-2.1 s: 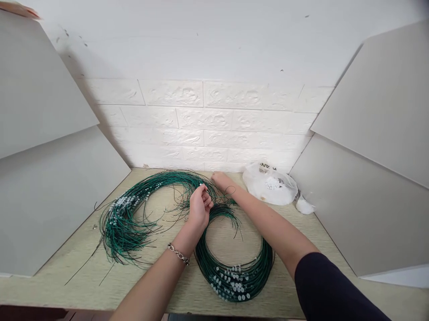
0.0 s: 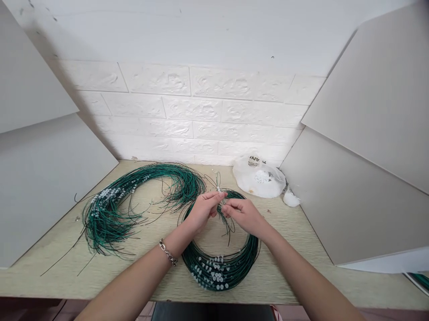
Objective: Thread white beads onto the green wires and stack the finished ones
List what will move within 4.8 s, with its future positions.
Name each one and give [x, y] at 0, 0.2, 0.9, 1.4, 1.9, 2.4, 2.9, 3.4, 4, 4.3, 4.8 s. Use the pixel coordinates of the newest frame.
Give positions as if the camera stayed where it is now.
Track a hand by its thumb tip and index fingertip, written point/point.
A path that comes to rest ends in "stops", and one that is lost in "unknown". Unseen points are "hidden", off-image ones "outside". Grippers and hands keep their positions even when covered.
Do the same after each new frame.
green wire with white beads: [219, 190] [212, 186] [230, 204] [235, 212] [236, 183] [230, 186] stops
left hand: [224, 194]/[228, 197] [216, 188]/[220, 191] [237, 213]/[233, 222] [240, 223]/[234, 231] [219, 201]/[226, 193] [216, 188]/[221, 191] [216, 188]/[215, 188] stops
right hand: [224, 208]/[225, 218] [226, 225]/[229, 235] [231, 199]/[228, 205] [223, 184]/[219, 191] [237, 181]/[233, 182] [228, 188]/[226, 193] [230, 190]/[227, 196] [229, 194]/[231, 201] stops

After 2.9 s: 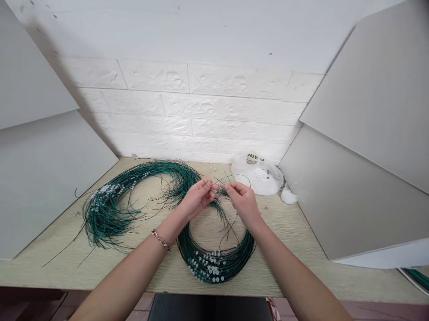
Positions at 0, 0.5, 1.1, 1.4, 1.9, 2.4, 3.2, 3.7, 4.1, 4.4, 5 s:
right hand: [227, 186]/[224, 192] [226, 191]/[227, 197] [226, 192]/[227, 198] [225, 192]/[227, 198] [226, 192]/[226, 199] [226, 193]/[226, 199] [226, 194]/[228, 201] [225, 196]/[225, 201] [226, 193]/[227, 200] [224, 193]/[223, 198] [226, 188]/[219, 187]

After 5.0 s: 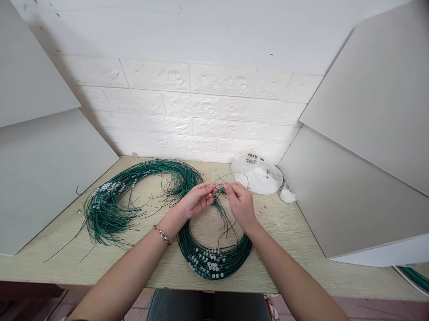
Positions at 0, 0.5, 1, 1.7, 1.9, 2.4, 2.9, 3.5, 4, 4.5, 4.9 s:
green wire with white beads: [224, 183] [224, 184] [223, 184] [223, 184] [223, 184] [220, 185] [220, 186] [213, 188] [208, 188] [224, 176] [219, 180]
left hand: [214, 187]/[214, 187] [211, 186]/[213, 186] [212, 186]/[213, 187] [213, 184]/[213, 185] [214, 184]/[214, 185] [219, 189]/[220, 190] [201, 173]/[202, 176] [183, 148]/[183, 151] [172, 149]/[173, 151] [221, 176]/[225, 177] [221, 179]/[224, 179]
right hand: [226, 186]/[219, 186] [225, 189]/[221, 187] [227, 188]/[222, 189] [224, 191]/[219, 192] [224, 190]/[220, 191] [221, 192]/[218, 188] [223, 188]/[221, 190] [215, 190]/[213, 194] [208, 201]/[205, 198] [226, 183]/[221, 186] [220, 188]/[218, 194]

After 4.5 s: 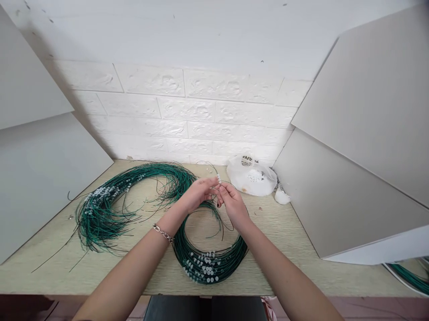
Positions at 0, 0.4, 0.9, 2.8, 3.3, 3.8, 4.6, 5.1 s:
green wire with white beads: [219, 179] [213, 183] [206, 176] [111, 142] [147, 162] [137, 168] hidden hidden
green wire with white beads: hidden hidden hidden hidden hidden hidden [211, 250] [222, 189]
left hand: [216, 179]/[220, 180] [216, 182]/[218, 182] [198, 175]/[199, 175] unknown
right hand: [220, 186]/[216, 189] [215, 191]/[213, 197] [214, 192]/[211, 198] [235, 179]/[231, 182] [210, 182]/[212, 190] [188, 173]/[192, 175] [213, 253]/[215, 254] [230, 190]/[232, 199]

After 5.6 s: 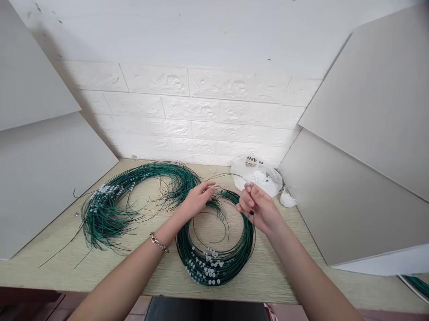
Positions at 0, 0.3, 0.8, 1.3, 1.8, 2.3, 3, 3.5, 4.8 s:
green wire with white beads: [243, 181] [263, 175] [283, 151] [344, 77] [222, 181] [220, 189] [214, 181] [224, 190] [225, 191]
left hand: [215, 189]/[217, 187] [214, 196]/[215, 195] [213, 198]/[211, 203] [217, 202]/[215, 207] [216, 191]/[223, 190] [221, 196]/[222, 199] [215, 186]/[213, 192] [222, 195]/[220, 200] [226, 200]/[221, 207]
right hand: [251, 187]/[249, 193] [277, 180]/[271, 187] [308, 158]/[305, 163] [384, 90]/[374, 103] [224, 189]/[224, 194] [220, 196]/[219, 202] [216, 223]/[218, 228] [225, 194]/[220, 195] [224, 195]/[221, 198]

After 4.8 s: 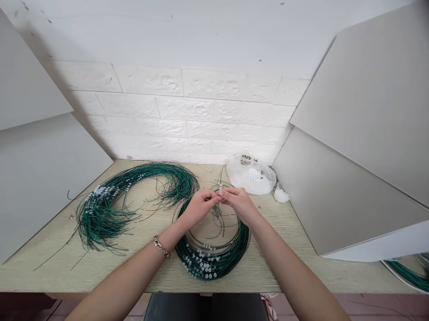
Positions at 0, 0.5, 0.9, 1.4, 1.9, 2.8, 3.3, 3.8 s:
green wire with white beads: [221, 189] [221, 187] [214, 191] [213, 191] [213, 193] [212, 195] stops
left hand: [221, 197]/[217, 204] [225, 206]/[220, 211] [216, 189]/[213, 198] [211, 185]/[210, 195] [212, 188]/[209, 195] [199, 178]/[200, 183] [187, 171]/[189, 178] [187, 171]/[191, 168]
right hand: [219, 192]/[216, 195] [221, 190]/[222, 196] [215, 197]/[218, 202] [216, 197]/[217, 201] [215, 198]/[216, 203] stops

